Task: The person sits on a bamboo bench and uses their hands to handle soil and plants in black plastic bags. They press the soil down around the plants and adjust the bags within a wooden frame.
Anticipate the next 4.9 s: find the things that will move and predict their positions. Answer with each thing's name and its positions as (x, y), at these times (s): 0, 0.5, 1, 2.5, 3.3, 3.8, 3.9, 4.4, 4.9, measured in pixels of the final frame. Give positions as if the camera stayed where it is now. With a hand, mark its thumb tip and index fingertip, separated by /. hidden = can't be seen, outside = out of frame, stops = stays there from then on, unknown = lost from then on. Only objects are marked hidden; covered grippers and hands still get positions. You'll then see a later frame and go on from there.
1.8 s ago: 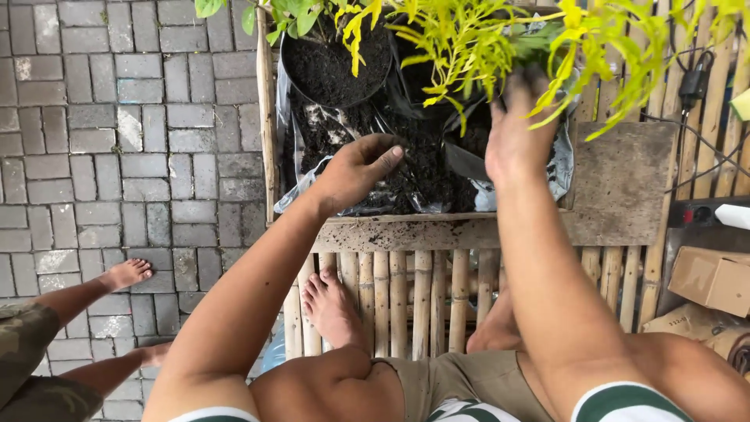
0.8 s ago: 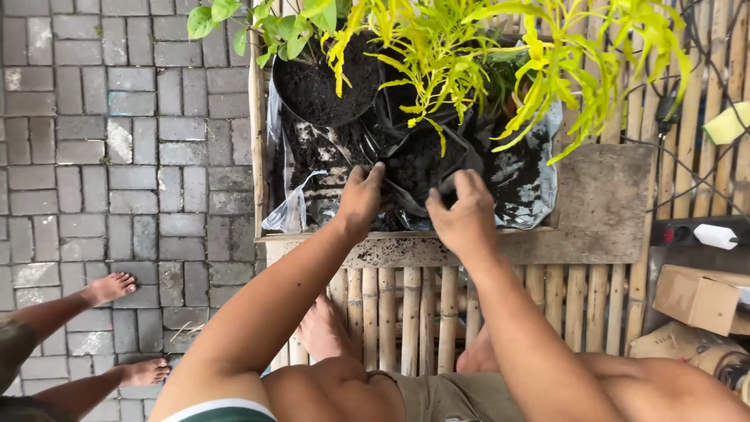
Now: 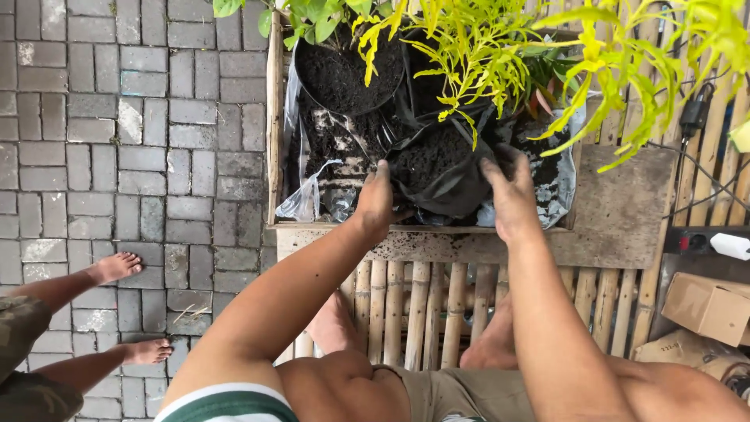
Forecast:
black plastic grow bag: (443, 170) (428, 170) (396, 165) (394, 159) (432, 159) (462, 156) (459, 155) (469, 153) (528, 146)
pile of dark soil: (431, 158) (396, 158) hidden hidden (361, 150) (361, 150) (361, 150) (361, 150) (390, 146)
left hand: (386, 159)/(378, 173) (368, 153)/(390, 172) (350, 144)/(373, 167) (367, 157)/(355, 162) (436, 198)/(434, 187) (393, 202)/(396, 193) (397, 204)/(397, 194) (401, 199)/(403, 189) (397, 170)/(398, 158)
right hand: (480, 159)/(497, 144) (459, 156)/(477, 147) (429, 150)/(446, 143) (434, 146)/(446, 140) (449, 152)/(485, 138) (492, 137)/(514, 125) (488, 135)/(517, 120) (507, 116)/(535, 106) (572, 131)/(620, 108)

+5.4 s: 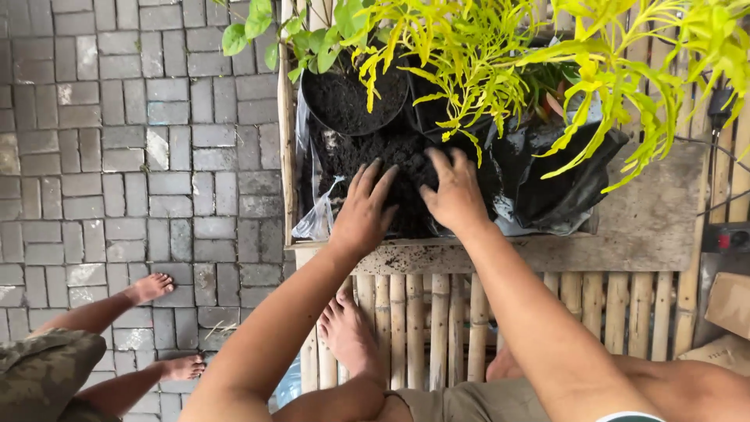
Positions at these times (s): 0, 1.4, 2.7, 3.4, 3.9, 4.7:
left hand: (393, 208)/(395, 168) (371, 203)/(374, 192) (369, 203)/(367, 184) (370, 193)/(364, 180) (368, 190)/(369, 173) (388, 215)/(385, 203)
right hand: (425, 191)/(430, 151) (424, 197)/(419, 182) (420, 184)/(428, 161) (384, 195)/(381, 170) (394, 195)/(391, 173) (427, 193)/(425, 181)

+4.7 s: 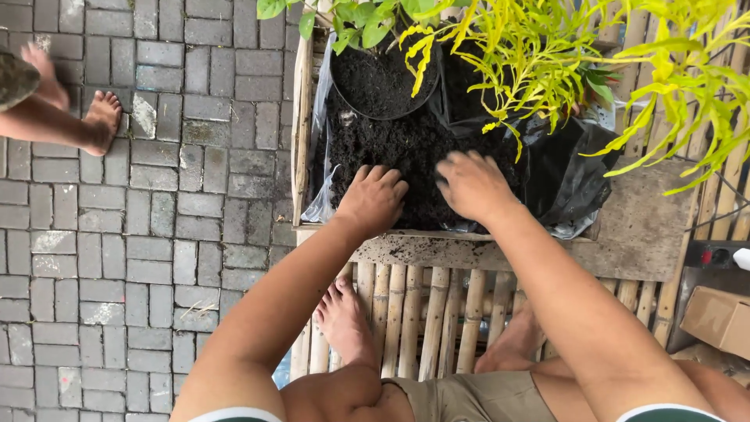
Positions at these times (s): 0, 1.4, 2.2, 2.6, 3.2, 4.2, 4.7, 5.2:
pile of dark soil: (412, 170) (587, 165) (608, 142) (551, 153) (587, 132) (509, 138) (476, 141) (456, 160)
left hand: (400, 206)/(398, 194) (407, 198)/(416, 166) (394, 192)/(392, 175) (392, 201)/(390, 183) (402, 206)/(394, 198) (393, 192)/(399, 175) (407, 221)/(410, 211) (391, 180)/(387, 160)
right hand: (442, 187)/(440, 174) (440, 172)/(452, 157) (411, 202)/(410, 165) (438, 169)/(438, 140) (416, 188)/(403, 167) (414, 207)/(407, 187) (413, 180)/(399, 157) (438, 197)/(434, 178)

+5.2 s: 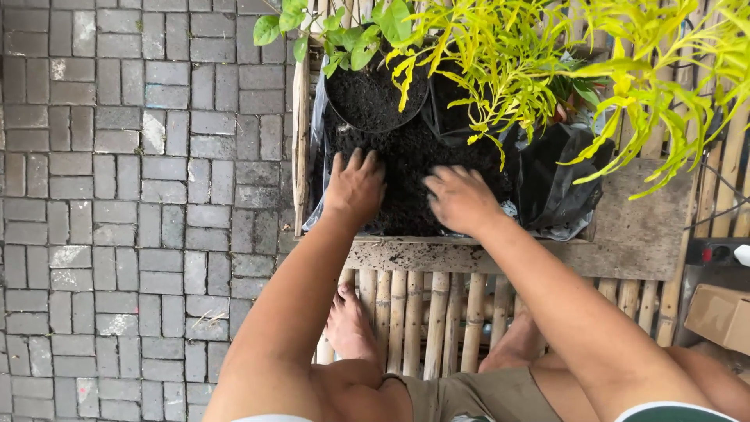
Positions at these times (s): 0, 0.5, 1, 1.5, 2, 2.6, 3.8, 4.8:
black plastic grow bag: (560, 176) (560, 176) (560, 176) (576, 168) (572, 175) (404, 187) (389, 177) (410, 180)
pile of dark soil: (410, 176) (418, 187) (442, 196) (480, 232) (480, 232) (480, 232) (480, 232) (500, 214)
left hand: (385, 187)/(381, 168) (412, 224)/(418, 209) (394, 194)/(391, 190) (407, 191)/(398, 188) (406, 197)/(400, 190) (363, 167)/(356, 143) (361, 201)/(355, 165) (401, 173)/(402, 150)
right hand: (432, 202)/(427, 184) (452, 202)/(443, 193) (510, 188)/(499, 182) (533, 227)/(537, 209) (567, 155)/(566, 149) (447, 161)/(439, 157) (401, 181)/(384, 168) (461, 181)/(461, 166)

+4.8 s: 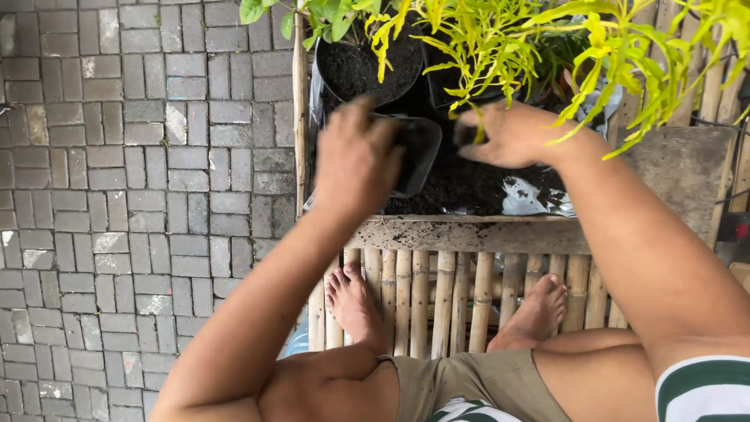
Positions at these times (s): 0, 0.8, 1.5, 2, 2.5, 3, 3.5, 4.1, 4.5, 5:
black plastic grow bag: (401, 155) (386, 156) (386, 156) (386, 153) (388, 149) (389, 148) (394, 155) (394, 157) (391, 150) (396, 153)
pile of dark soil: (463, 178) (482, 178) (471, 175) (471, 175) (471, 175) (471, 175) (471, 175) (502, 157) (486, 156) (479, 159)
left hand: (394, 149)/(393, 125) (446, 201)/(455, 155) (451, 157)/(452, 110) (369, 166)/(379, 137) (376, 154)/(378, 151) (379, 167)/(383, 166) (380, 160)/(384, 164) (382, 167)/(382, 170) (409, 163)/(409, 150) (419, 195)/(411, 136)
right hand: (459, 156)/(461, 141) (480, 177)/(464, 146) (461, 142)/(468, 100) (404, 156)/(392, 130) (406, 174)/(408, 175) (397, 165)/(404, 170) (471, 146)/(458, 127) (423, 191)/(436, 161) (443, 174)/(446, 157) (444, 188)/(449, 162)

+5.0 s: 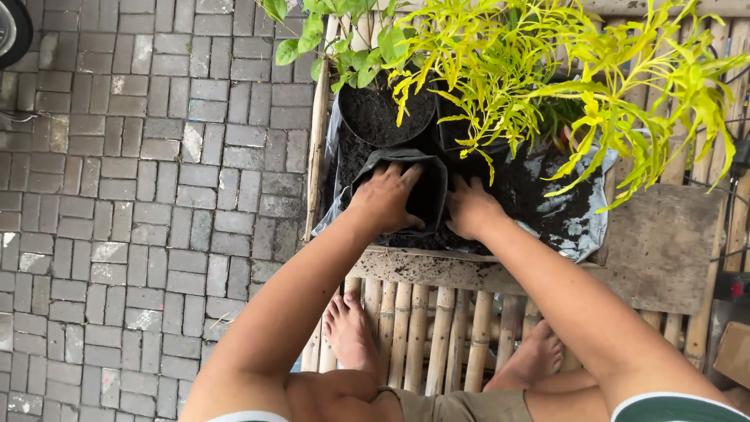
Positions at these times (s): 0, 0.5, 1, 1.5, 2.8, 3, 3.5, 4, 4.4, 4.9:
black plastic grow bag: (404, 188) (406, 193) (403, 189) (399, 186) (403, 193) (411, 193) (399, 190) (394, 193) stops
pile of dark soil: (483, 199) (476, 222) (489, 223) (489, 223) (489, 223) (489, 223) (499, 219) (489, 203) (464, 219) (483, 210)
left hand: (423, 228)/(419, 172) (415, 213)/(411, 165) (394, 188)/(394, 175) (378, 201)/(381, 198) (392, 207)/(393, 214) (400, 202)/(398, 207) (425, 235)/(421, 232) (415, 240)/(411, 229) (390, 187)/(383, 163) (396, 204)/(400, 195)
right hand: (447, 224)/(453, 199) (467, 199)/(465, 177) (418, 183)/(421, 157) (410, 214)/(406, 206) (440, 196)/(424, 180) (481, 184)/(475, 171) (463, 198)/(455, 182) (423, 200)/(414, 165) (429, 212)/(428, 184) (437, 221)/(446, 208)

